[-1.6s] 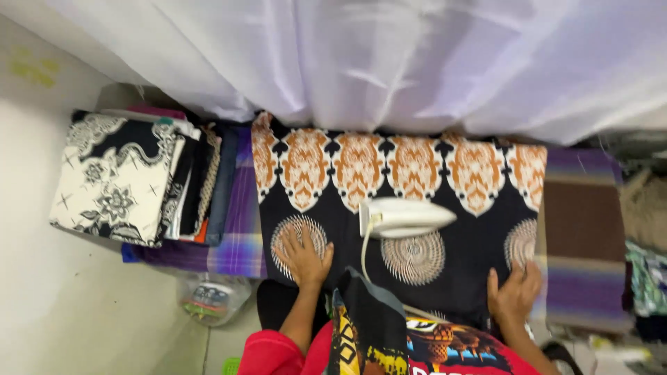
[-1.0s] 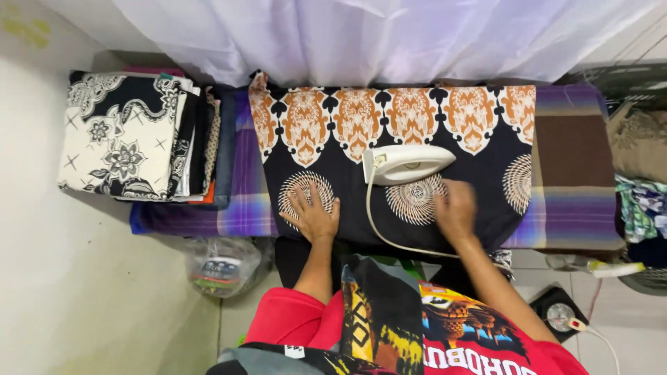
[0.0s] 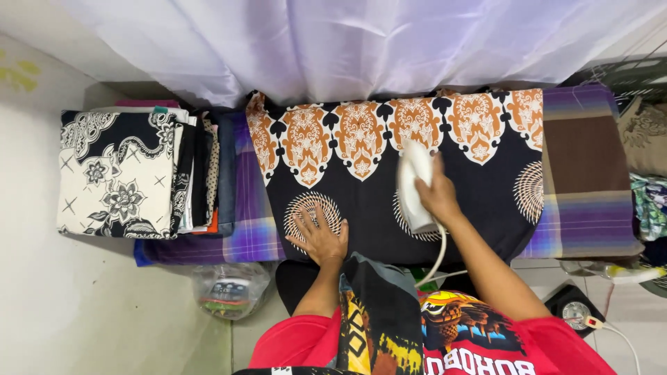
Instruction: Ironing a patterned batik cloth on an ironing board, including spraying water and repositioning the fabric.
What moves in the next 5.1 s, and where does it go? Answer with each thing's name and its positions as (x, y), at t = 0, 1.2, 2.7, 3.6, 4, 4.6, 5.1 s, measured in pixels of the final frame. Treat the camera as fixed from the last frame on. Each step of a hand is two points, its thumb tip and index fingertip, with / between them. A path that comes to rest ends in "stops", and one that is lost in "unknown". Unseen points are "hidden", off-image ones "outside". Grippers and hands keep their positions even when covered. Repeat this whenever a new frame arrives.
white electric iron: (418, 187) (377, 162) (448, 186) (409, 174) (390, 186) (376, 187) (364, 185)
right hand: (412, 183)/(428, 152) (371, 158)/(371, 140) (444, 181)/(447, 165) (405, 170)/(406, 154) (383, 187)/(383, 170) (369, 192)/(366, 174) (357, 193)/(351, 176)

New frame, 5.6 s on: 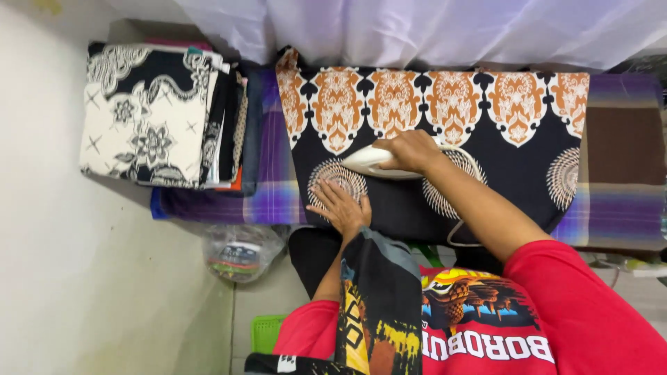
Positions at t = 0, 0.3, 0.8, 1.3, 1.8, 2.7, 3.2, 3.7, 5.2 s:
white electric iron: (386, 160) (403, 165) (365, 191) (478, 202) (523, 159) (555, 173) (613, 157) (573, 157) (446, 171)
left hand: (361, 194)/(326, 179) (342, 205)/(321, 187) (325, 212)/(303, 205) (333, 209)/(321, 195) (402, 212)/(365, 173) (395, 217)/(363, 173) (398, 219)/(364, 175) (396, 218)/(363, 173) (389, 204)/(361, 172)
right hand: (380, 164)/(375, 146) (396, 163)/(399, 145) (360, 196)/(353, 176) (471, 199)/(477, 180) (517, 146)/(533, 142) (554, 164)/(567, 156) (616, 136)/(645, 145) (552, 161)/(573, 149) (433, 172)/(447, 159)

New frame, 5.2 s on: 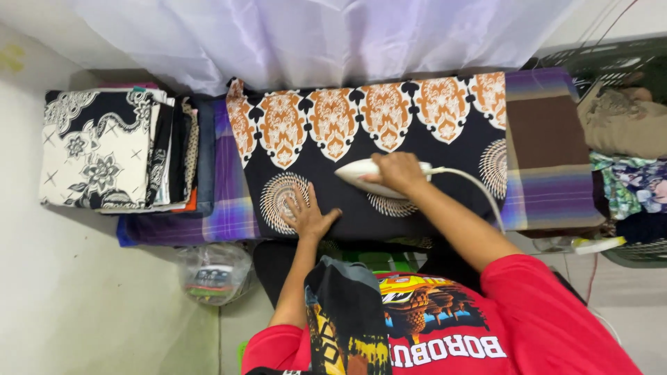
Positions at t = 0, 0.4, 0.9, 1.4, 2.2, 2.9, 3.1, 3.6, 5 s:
white electric iron: (379, 175) (457, 166) (306, 163) (444, 135) (285, 163) (409, 133) (361, 134) (282, 146) (403, 121)
left hand: (337, 213)/(308, 186) (283, 197)/(259, 196) stops
right hand: (366, 177)/(380, 164) (446, 152)/(469, 153) (295, 160)/(295, 146) (439, 122)/(449, 110) (275, 161)/(268, 149) (405, 122)/(405, 108) (350, 127)/(350, 115) (268, 143)/(266, 132) (391, 110)/(404, 98)

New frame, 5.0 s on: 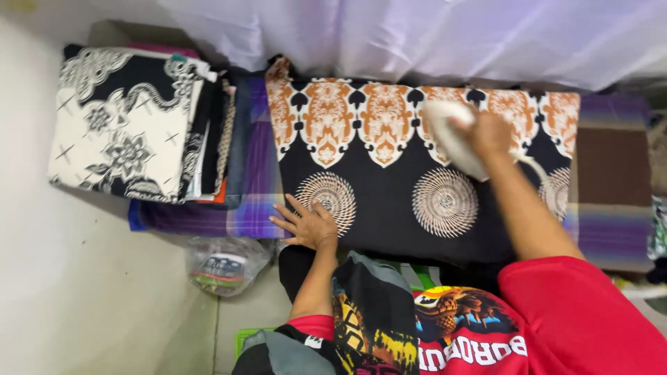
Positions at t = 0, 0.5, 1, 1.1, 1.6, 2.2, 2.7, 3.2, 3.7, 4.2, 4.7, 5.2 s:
white electric iron: (459, 136) (508, 223) (566, 162) (577, 156) (547, 225) outside (658, 186) (658, 198) stops
clear spray bottle with yellow-white nozzle: (629, 289) (629, 289) (629, 289) (629, 289) (629, 289) (629, 289) (629, 289) (617, 290) (605, 292) (639, 320) (632, 336) outside
left hand: (315, 202)/(288, 196) (312, 204)/(287, 198) (312, 203)/(287, 199) (312, 204)/(287, 200) (311, 205)/(287, 199) (314, 202)/(287, 200) (313, 203)/(286, 200) (310, 201)/(283, 198) (310, 204)/(281, 201) (320, 211)/(286, 201) (323, 216)/(287, 201) (324, 223)/(286, 204)
right hand: (451, 124)/(464, 112) (492, 223)/(494, 204) (551, 146)/(570, 145) (563, 134)/(583, 140) (528, 223)/(529, 203) (661, 189)/outside (625, 193)/(659, 191) (627, 253)/(658, 253) (610, 289)/(604, 294) outside/(665, 333) (649, 357)/(648, 357) outside

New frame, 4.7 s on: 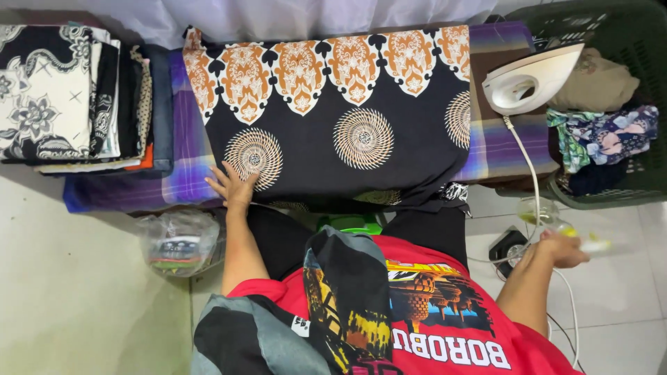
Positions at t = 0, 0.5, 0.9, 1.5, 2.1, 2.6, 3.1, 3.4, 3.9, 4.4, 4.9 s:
clear spray bottle with yellow-white nozzle: (559, 227) (614, 215) (522, 174) (527, 151) (521, 147) (426, 192) (327, 190) (397, 188) (454, 185) (312, 144) (424, 141)
right hand: (576, 243)/(576, 243) (649, 233)/(647, 239) (556, 164)/(561, 172) (567, 145)/(569, 157) (538, 126)/(543, 128) (403, 171)/(408, 148) (304, 184)/(314, 177) (372, 166)/(383, 162) (431, 155)/(444, 153) (293, 143)/(302, 136) (406, 117)/(420, 118)

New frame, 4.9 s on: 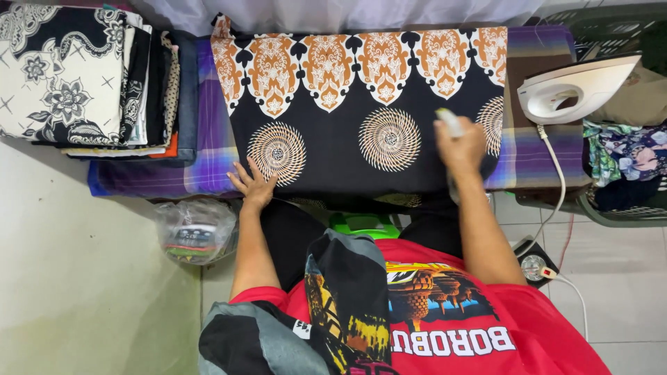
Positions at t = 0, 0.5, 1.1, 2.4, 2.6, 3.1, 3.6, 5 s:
clear spray bottle with yellow-white nozzle: (455, 151) (407, 132) (373, 86) (387, 112) (472, 139) (351, 177) (424, 121) (583, 225)
right hand: (438, 125)/(453, 127) (389, 123)/(402, 120) (365, 83)/(370, 82) (371, 104)/(382, 105) (454, 118)/(466, 121) (324, 173)/(327, 158) (407, 105)/(417, 107) (607, 192)/(624, 196)

